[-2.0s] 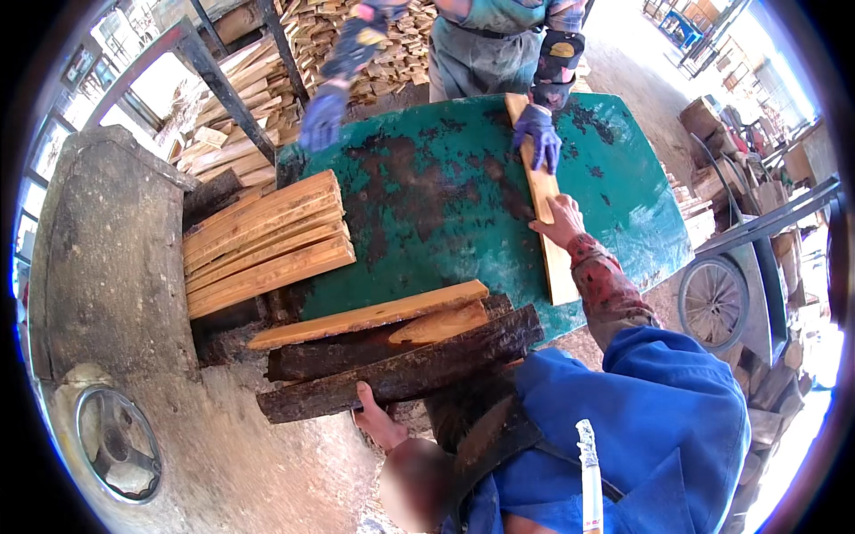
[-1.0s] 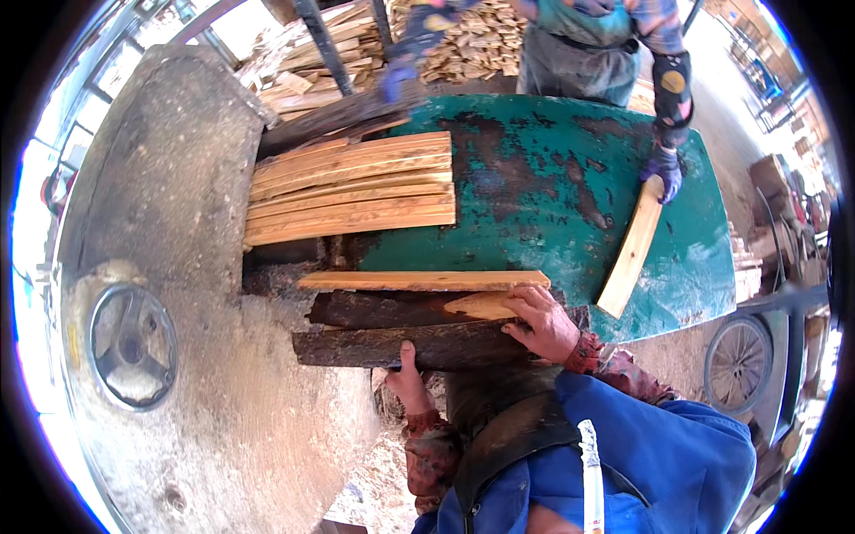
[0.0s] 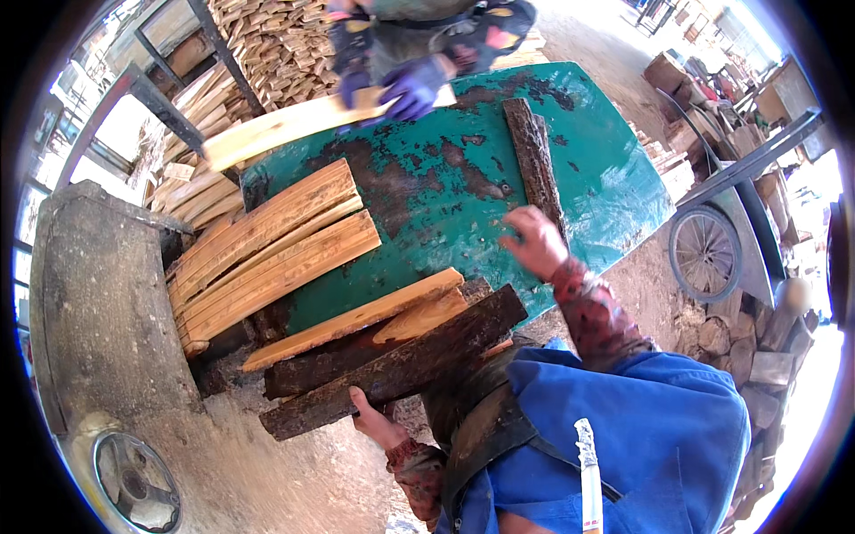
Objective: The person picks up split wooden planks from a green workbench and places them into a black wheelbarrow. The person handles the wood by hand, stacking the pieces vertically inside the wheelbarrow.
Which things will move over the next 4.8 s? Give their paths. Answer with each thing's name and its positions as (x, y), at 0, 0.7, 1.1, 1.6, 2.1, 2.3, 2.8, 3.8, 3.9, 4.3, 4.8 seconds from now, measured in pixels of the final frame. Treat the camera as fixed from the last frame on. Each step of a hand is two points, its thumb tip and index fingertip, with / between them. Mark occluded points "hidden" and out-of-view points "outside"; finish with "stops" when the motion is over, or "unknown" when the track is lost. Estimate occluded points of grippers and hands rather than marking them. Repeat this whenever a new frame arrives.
bundle of dark bark slabs: (387, 350) (378, 375) (381, 370) (379, 377) (368, 389) (362, 401) (361, 390) (377, 383) (377, 381) (389, 381) (416, 396)
dark bark-covered slab: (534, 167) (541, 196) (542, 192) (591, 221) (400, 324) (307, 420) (334, 428) hidden hidden hidden hidden
left hand: (352, 390)/(355, 389) (359, 405)/(357, 406) (362, 402)/(354, 402) (366, 405)/(353, 406) (364, 408)/(356, 408) (367, 410)/(364, 406) (365, 410)/(362, 404) (366, 413)/(366, 405) (365, 413)/(368, 406) (375, 416)/(379, 400) (388, 432)/(401, 401)
right hand: (502, 240)/(507, 220) (532, 177)/(548, 168) (535, 167)/(552, 166) (593, 204)/(599, 196) (466, 338)/(447, 289) (366, 394)/(345, 369) (381, 416)/(359, 400) (355, 365)/(375, 338) (357, 366)/(377, 337) (390, 372)/(408, 343) (438, 395)/(442, 361)

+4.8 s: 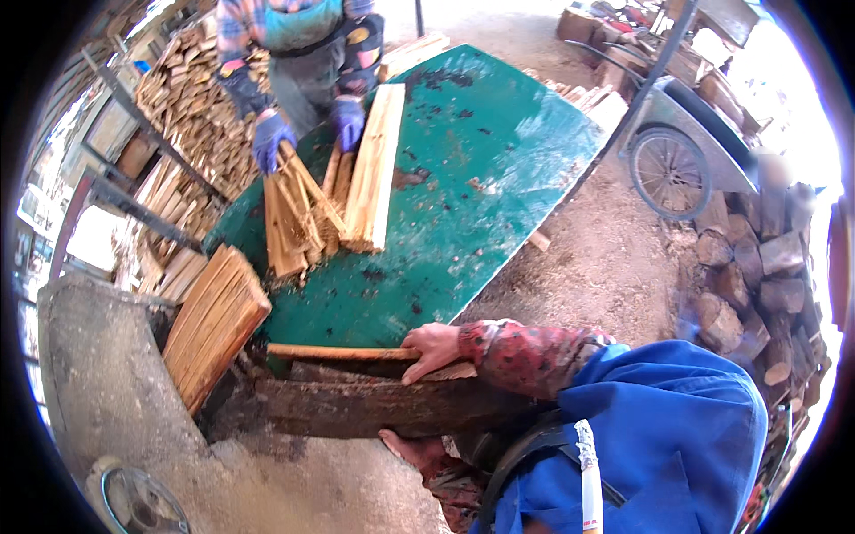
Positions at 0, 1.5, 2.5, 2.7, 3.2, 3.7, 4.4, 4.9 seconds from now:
bundle of dark bark slabs: (394, 394) (513, 315) (675, 191) (693, 179) (699, 138) (717, 130) (715, 115) (708, 85)
left hand: (378, 437)/(388, 405) (520, 377)/(508, 345) (669, 228)/(651, 218) (692, 206)/(676, 196) (695, 150)/(686, 149) (713, 134)/(708, 139) (710, 115)/(709, 121) (704, 68)/(707, 78)
right hand: (408, 383)/(410, 353) (599, 339)/(569, 286) (715, 229)/(698, 203) (725, 216)/(712, 199) (724, 161)/(717, 157) (735, 145)/(728, 146) (730, 120)/(724, 123) (718, 91)/(715, 95)

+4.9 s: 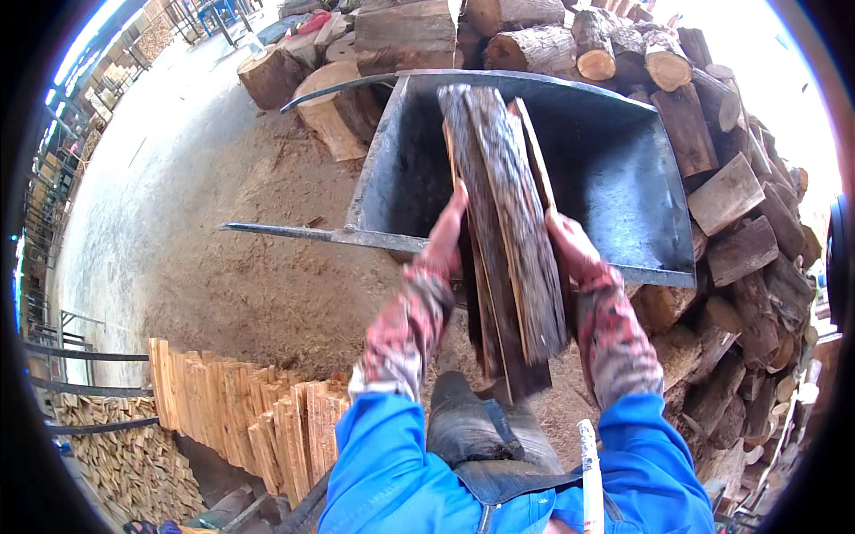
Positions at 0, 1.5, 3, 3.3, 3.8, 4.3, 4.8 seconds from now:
left hand: (460, 183)/(489, 192) outside outside outside outside outside outside
right hand: (547, 216)/(538, 228) (535, 437)/(533, 425) outside outside outside outside outside

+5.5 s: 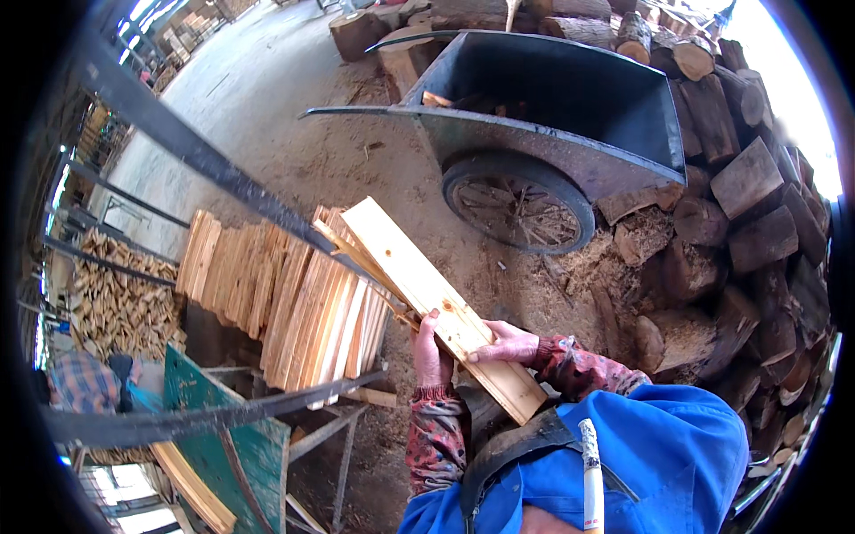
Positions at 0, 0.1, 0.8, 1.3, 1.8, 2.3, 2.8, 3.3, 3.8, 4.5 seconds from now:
bundle of pale wood strips: (430, 304) (440, 275) (516, 56) (498, 95) hidden hidden hidden hidden hidden hidden
long pointed bark offcut: (243, 481) (243, 481) (243, 481) (243, 481) (243, 481) (243, 481) (278, 496) (294, 519) outside outside
left hand: (432, 314)/(438, 301) (439, 282)/(445, 273) (442, 289)/(446, 297) (464, 421)/(475, 424) (476, 482)/(483, 478) (484, 505)/(489, 499) (488, 530)/(493, 524) outside outside outside
right hand: (470, 359)/(457, 330) (475, 330)/(461, 304) (521, 63)/(524, 75) (475, 271)/(480, 272) (453, 438)/(450, 431) (337, 504)/(330, 499) (269, 499)/(253, 494) (302, 530)/(281, 522) outside outside

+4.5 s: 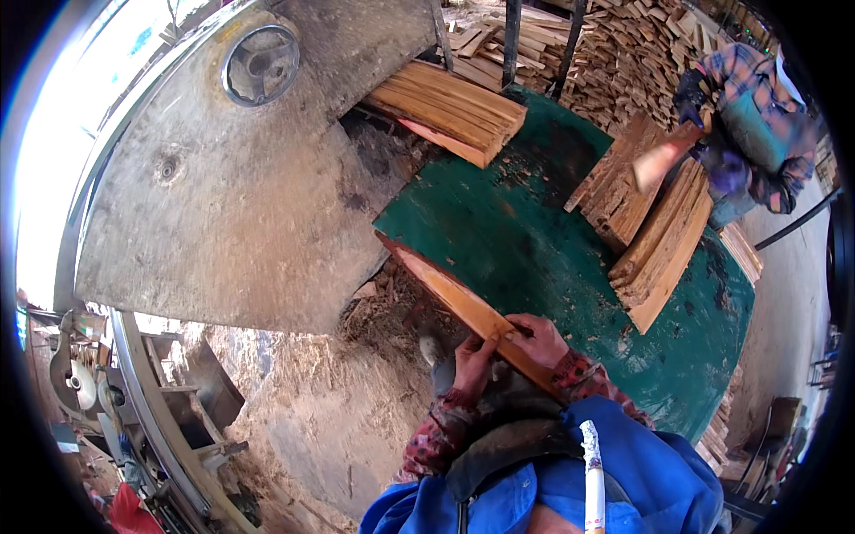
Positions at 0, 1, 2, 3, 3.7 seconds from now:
long pointed bark offcut: (474, 314) (427, 221) (420, 214) (410, 212) (418, 225)
small reddish bark scrap: hidden (363, 115) (370, 111) (384, 177) (387, 196)
left hand: (493, 336)/(496, 328) (410, 219)/(413, 221) (406, 214)/(406, 220) (402, 194)/(405, 203) (406, 213)/(403, 223)
right hand: (509, 334)/(507, 320) (389, 153)/(394, 141) (387, 134)/(390, 128) (411, 224)/(410, 198) (410, 168)/(420, 157)

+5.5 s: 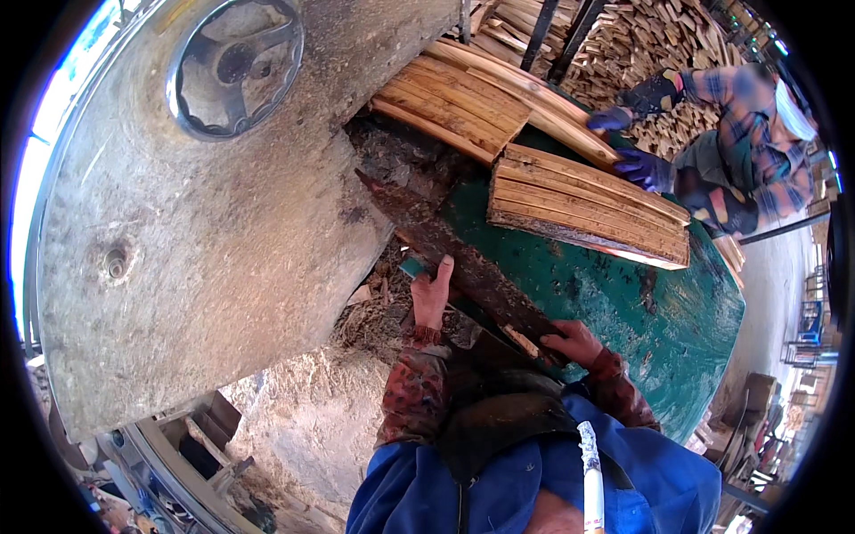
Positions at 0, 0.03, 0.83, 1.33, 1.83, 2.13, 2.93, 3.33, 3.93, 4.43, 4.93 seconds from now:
long pointed bark offcut: (465, 270) (466, 268) (448, 252) (440, 246) (435, 246) (425, 236) (430, 241) (443, 242) (469, 255) (478, 253) (480, 250)
short reddish wood piece: hidden hidden hidden hidden (386, 113) (378, 124) (410, 179) (474, 245) (491, 267) (499, 261) (501, 261)
narrow rough bark strip: hidden hidden hidden hidden (642, 231) (642, 231) (642, 231) (642, 231) (624, 233) (631, 287) (633, 300)
left hand: (443, 259)/(443, 269) (447, 259)/(443, 267) (456, 256)/(442, 254) (458, 258)/(448, 252) (457, 262)/(445, 253) (456, 261)/(447, 253) (456, 260)/(448, 256) (460, 251)/(445, 246) (465, 244)/(450, 234) (473, 239)/(460, 231) (475, 239)/(459, 228)
right hand: (544, 339)/(545, 343) (542, 339)/(544, 341) (504, 332)/(509, 293) (499, 304)/(503, 277) (430, 173)/(441, 141) (391, 154)/(395, 118) (440, 201)/(431, 177) (492, 306)/(494, 266) (585, 299)/(616, 277) (601, 311)/(628, 292) (612, 317)/(634, 303)

